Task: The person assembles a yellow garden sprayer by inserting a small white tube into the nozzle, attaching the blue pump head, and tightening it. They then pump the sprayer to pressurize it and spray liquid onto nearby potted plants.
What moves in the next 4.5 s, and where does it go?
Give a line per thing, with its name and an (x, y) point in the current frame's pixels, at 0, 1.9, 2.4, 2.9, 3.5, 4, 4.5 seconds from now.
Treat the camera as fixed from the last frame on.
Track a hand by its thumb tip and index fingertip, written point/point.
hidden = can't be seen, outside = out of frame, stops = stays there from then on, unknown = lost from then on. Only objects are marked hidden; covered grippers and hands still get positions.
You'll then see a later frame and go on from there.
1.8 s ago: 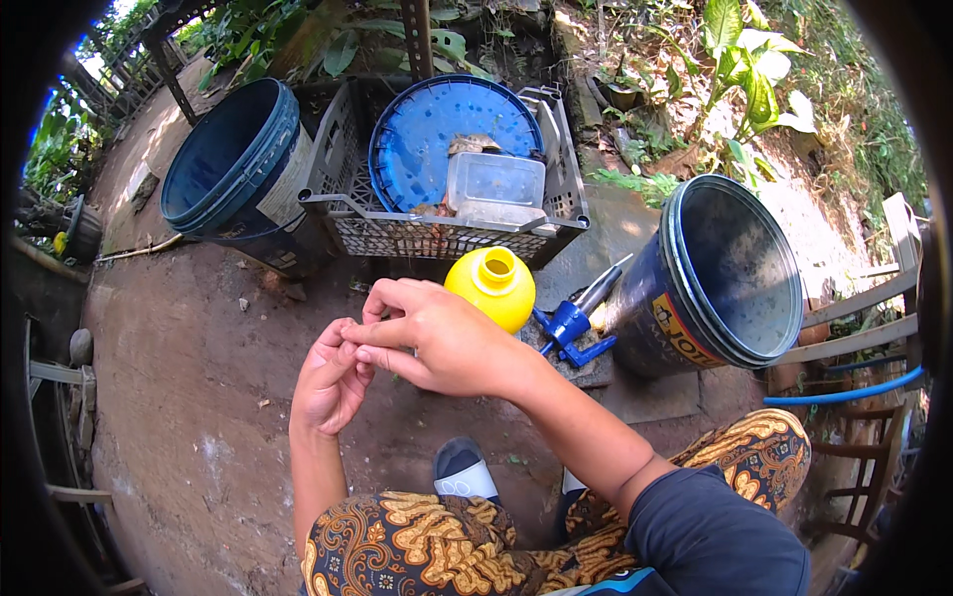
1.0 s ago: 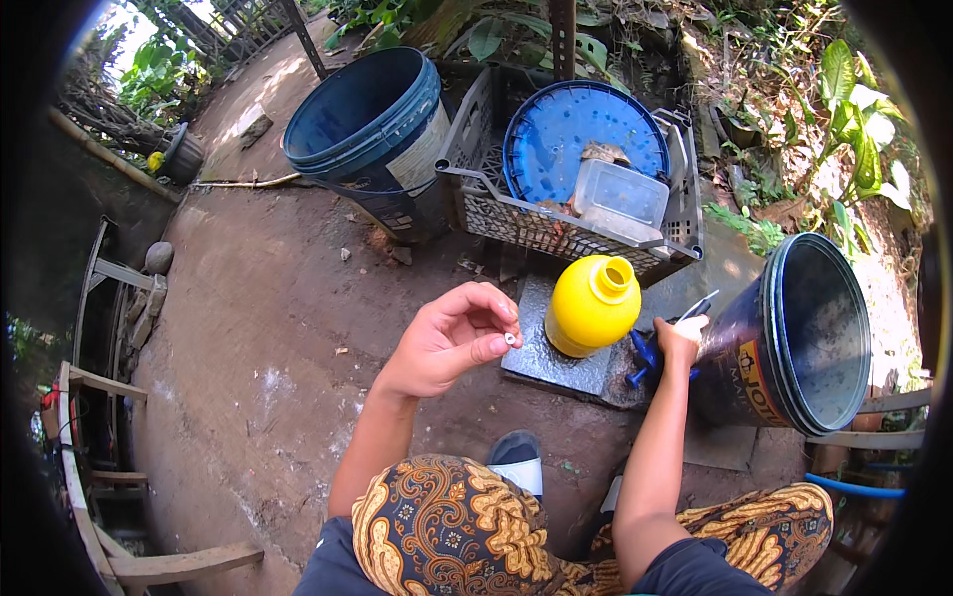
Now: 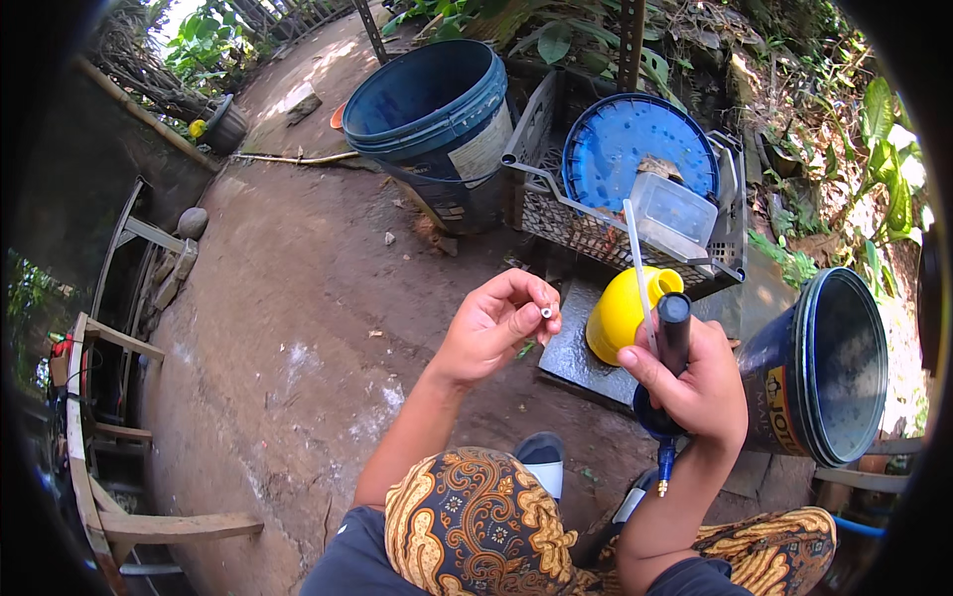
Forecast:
blue pump head with dip tube: (661, 405) (619, 412) (617, 411) (621, 411) (613, 416) (617, 409) (636, 404)
small white tube tip: (546, 313) (499, 274) (492, 277) (492, 264) (498, 271) (503, 262) (520, 265)
left hand: (538, 311)/(540, 306) (489, 282)/(501, 264) (482, 285)/(497, 265) (474, 260)/(482, 250) (480, 268)/(488, 262) (491, 269)/(494, 252) (506, 267)/(496, 252)
right hand: (623, 364)/(637, 343) (564, 389)/(576, 379) (565, 390)/(574, 380) (570, 386)/(570, 370) (559, 393)/(560, 377) (565, 384)/(570, 370) (592, 375)/(592, 359)

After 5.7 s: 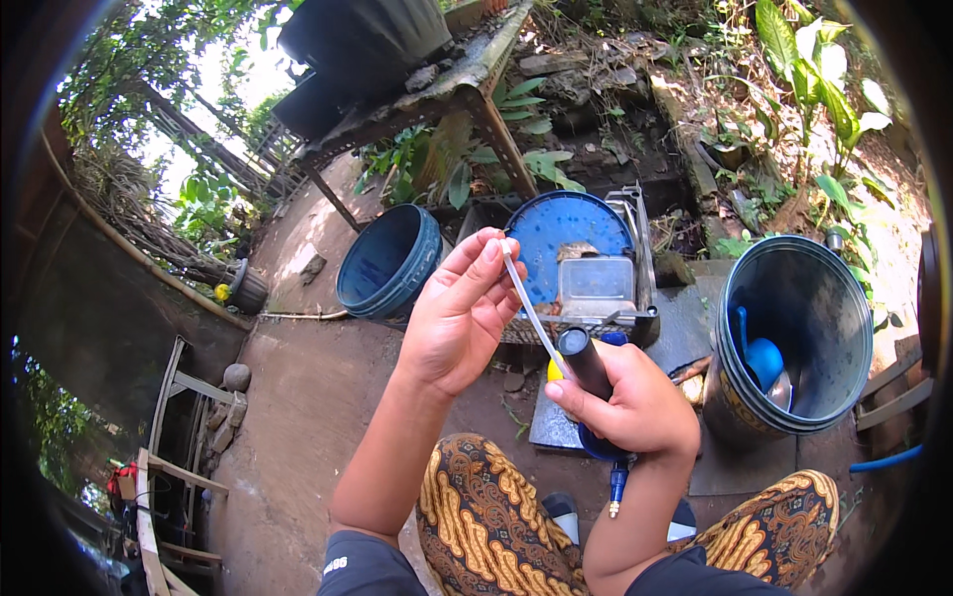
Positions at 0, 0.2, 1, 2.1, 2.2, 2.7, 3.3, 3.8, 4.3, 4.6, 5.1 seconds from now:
blue pump head with dip tube: (603, 425) (605, 425) (599, 425) (588, 423) (590, 423) (597, 421) (599, 421) (579, 391) (594, 370) stops
small white tube tip: (503, 244) (498, 246) (503, 282) (506, 276) (505, 278) (507, 276) (506, 279) (493, 271) (506, 282) (511, 287) (516, 285)
left hand: (483, 247)/(493, 237) (478, 250)/(487, 238) (489, 277)/(493, 266) (490, 277)/(496, 266) (493, 274)/(498, 263) (490, 277)/(498, 268) (497, 276)/(501, 266) (484, 277)/(484, 263) (496, 293)/(494, 278) (502, 295)/(499, 282) (512, 298)/(509, 279)
right hand: (552, 393)/(555, 377) (554, 394)/(561, 382) (554, 395)/(565, 387) (543, 394)/(549, 389) (547, 393)/(553, 387) (552, 388)/(563, 386) (556, 379)/(569, 382) (550, 331)/(555, 327) (558, 330)/(559, 314) (556, 335)/(559, 320) (563, 332)/(565, 319)

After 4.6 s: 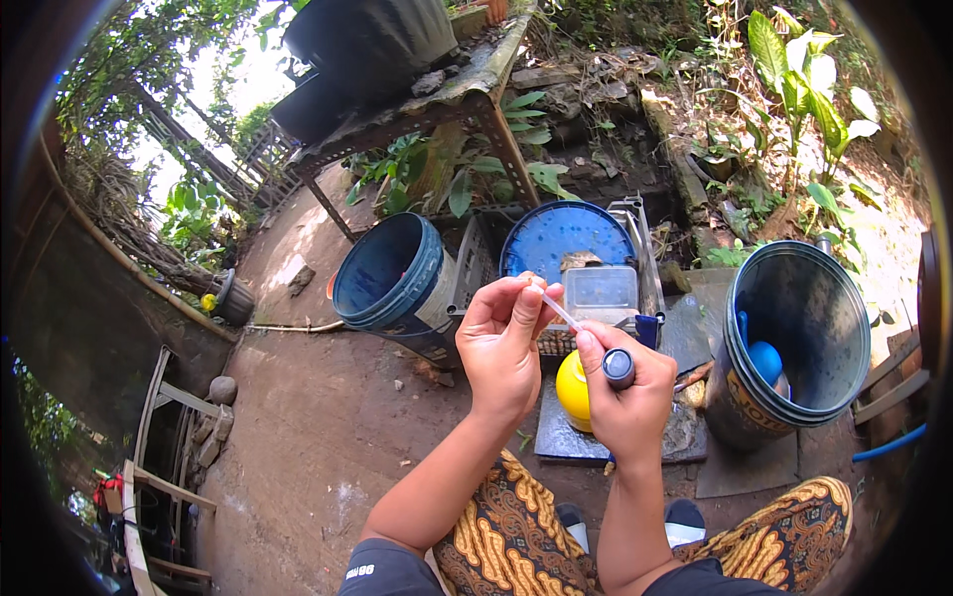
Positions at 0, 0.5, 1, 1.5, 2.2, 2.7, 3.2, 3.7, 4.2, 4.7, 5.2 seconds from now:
blue pump head with dip tube: (619, 375) (623, 377) (584, 412) (584, 416) (592, 407) (614, 410) (614, 413) (642, 403) stops
small white tube tip: (538, 291) (542, 289) (529, 280) (546, 283) (541, 281) (635, 372) (646, 391) (638, 382) stops
left hand: (529, 298)/(525, 285) (538, 301)/(533, 283) (536, 301)/(521, 254) (555, 304)/(547, 262) (554, 303)/(538, 255) (625, 381)/(617, 357) (634, 395)/(628, 377) (630, 387)/(615, 370) (629, 379)/(629, 373) (626, 382)/(628, 379) (632, 376)/(631, 346)
right hand: (584, 339)/(586, 324) (590, 335)/(591, 322) (572, 331)/(562, 323) (578, 338)/(567, 329) (577, 335)/(567, 327) (624, 369)/(615, 362) (628, 374)/(615, 376) (637, 375)/(634, 372) stops

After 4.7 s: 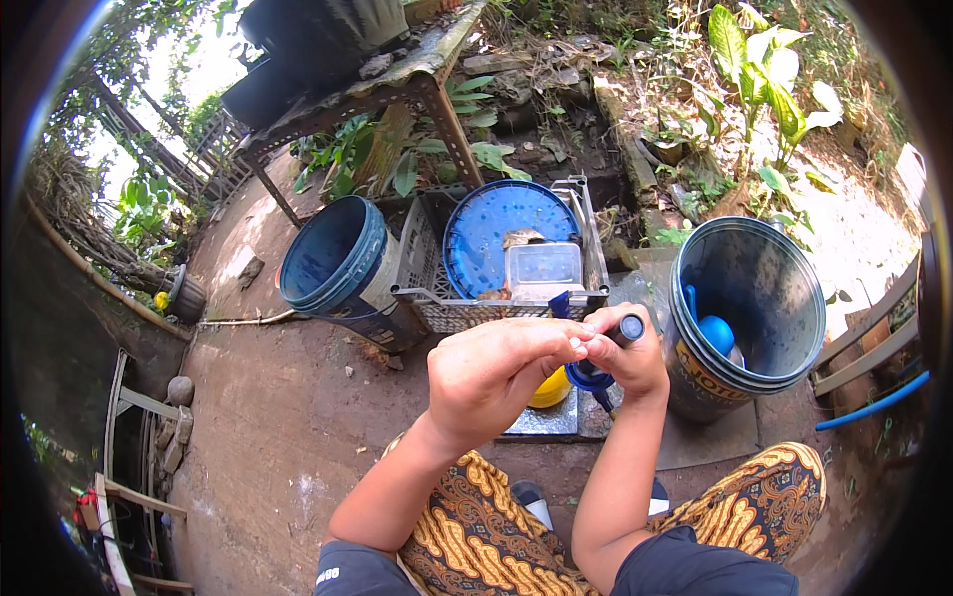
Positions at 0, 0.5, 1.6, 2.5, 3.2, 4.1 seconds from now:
small white tube tip: (576, 343) (572, 339) (564, 336) (549, 332) (571, 335) (554, 325)
left hand: (565, 345)/(566, 341) (571, 339)/(566, 307) (555, 335)/(552, 334) (543, 327)/(543, 334) (554, 335)/(556, 325) (541, 326)/(544, 319)

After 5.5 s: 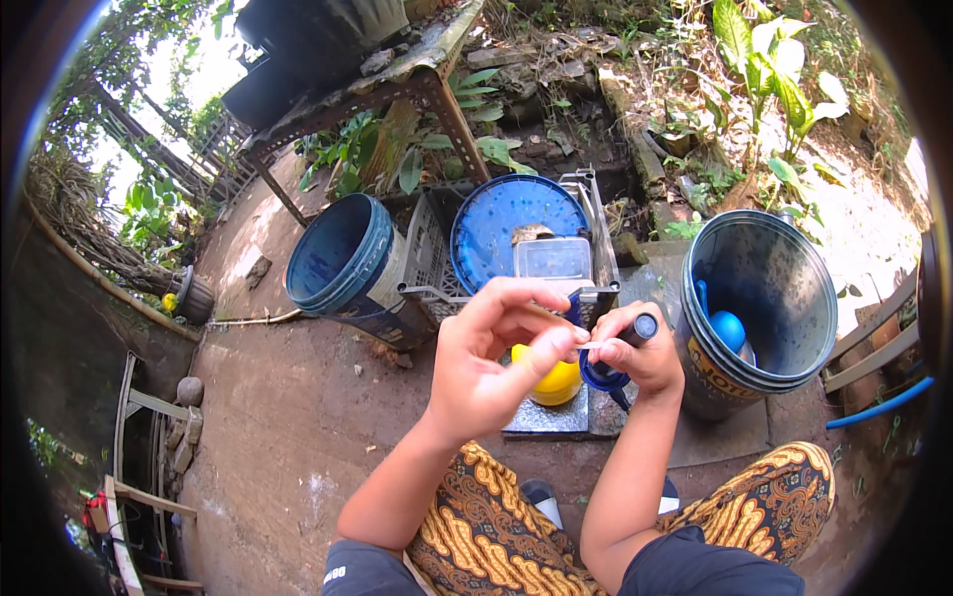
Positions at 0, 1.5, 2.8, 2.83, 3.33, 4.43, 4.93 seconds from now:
blue pump head with dip tube: (606, 367) (424, 251) (538, 320) (540, 322) (540, 335) (570, 315) (594, 337)
left hand: (564, 342)/(554, 298) (390, 265)/(402, 272) (524, 338)/(506, 323) (522, 340)/(507, 322) (495, 344)/(477, 276) (574, 385)/(537, 341) (559, 403)/(552, 324)
right hand: (594, 353)/(593, 351) (495, 298)/(478, 315) (558, 327)/(555, 297) (562, 328)/(559, 301) (560, 355)/(571, 352) (576, 336)/(563, 302) (621, 361)/(577, 325)

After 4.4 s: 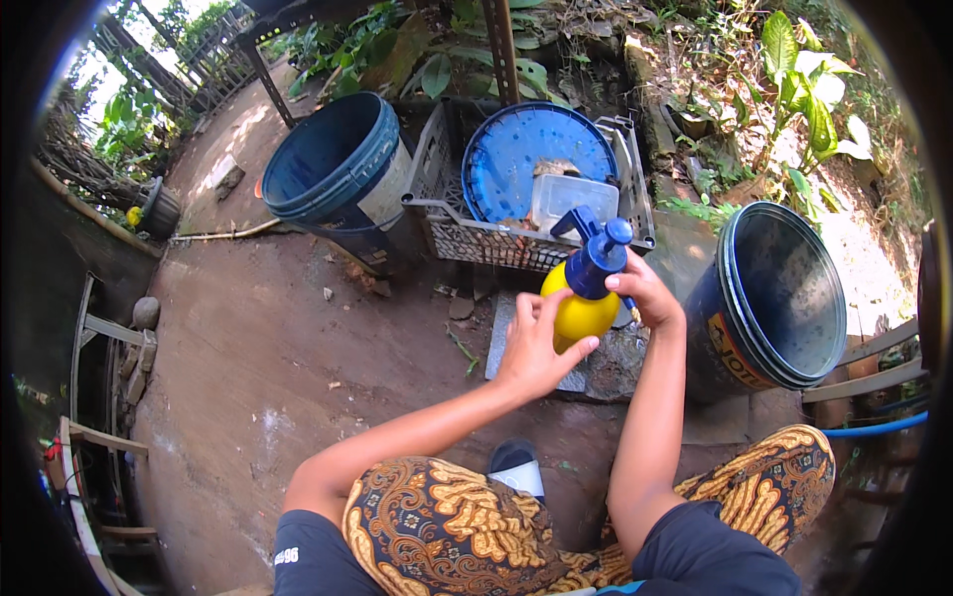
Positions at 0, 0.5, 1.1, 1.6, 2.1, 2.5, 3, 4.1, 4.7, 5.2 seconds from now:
yellow sprayer bottle: (578, 308) (585, 315) (550, 323) (550, 327) (548, 320) (552, 318) (548, 321) (538, 319) (541, 320) (547, 319)
blue pump head with dip tube: (597, 259) (623, 289) (561, 289) (558, 274) (559, 274) (564, 281) (562, 280) (560, 281) (554, 284) (559, 293)
left hand: (587, 338)/(550, 283) (565, 356)/(565, 267) (573, 348)/(515, 287) (568, 346)/(540, 269) (568, 346)/(539, 267) (562, 356)/(536, 268) (558, 356)/(535, 274) (555, 349)/(532, 270) (531, 338)/(529, 278) (571, 352)/(568, 369)
right hand: (604, 284)/(587, 244) (650, 320)/(604, 272) (589, 313)/(535, 278) (549, 280)/(563, 281) (568, 297)/(590, 266) (603, 292)/(612, 237) (609, 275)/(618, 268) (557, 308)/(553, 240) (545, 244)/(568, 207) (502, 93)/(558, 134)

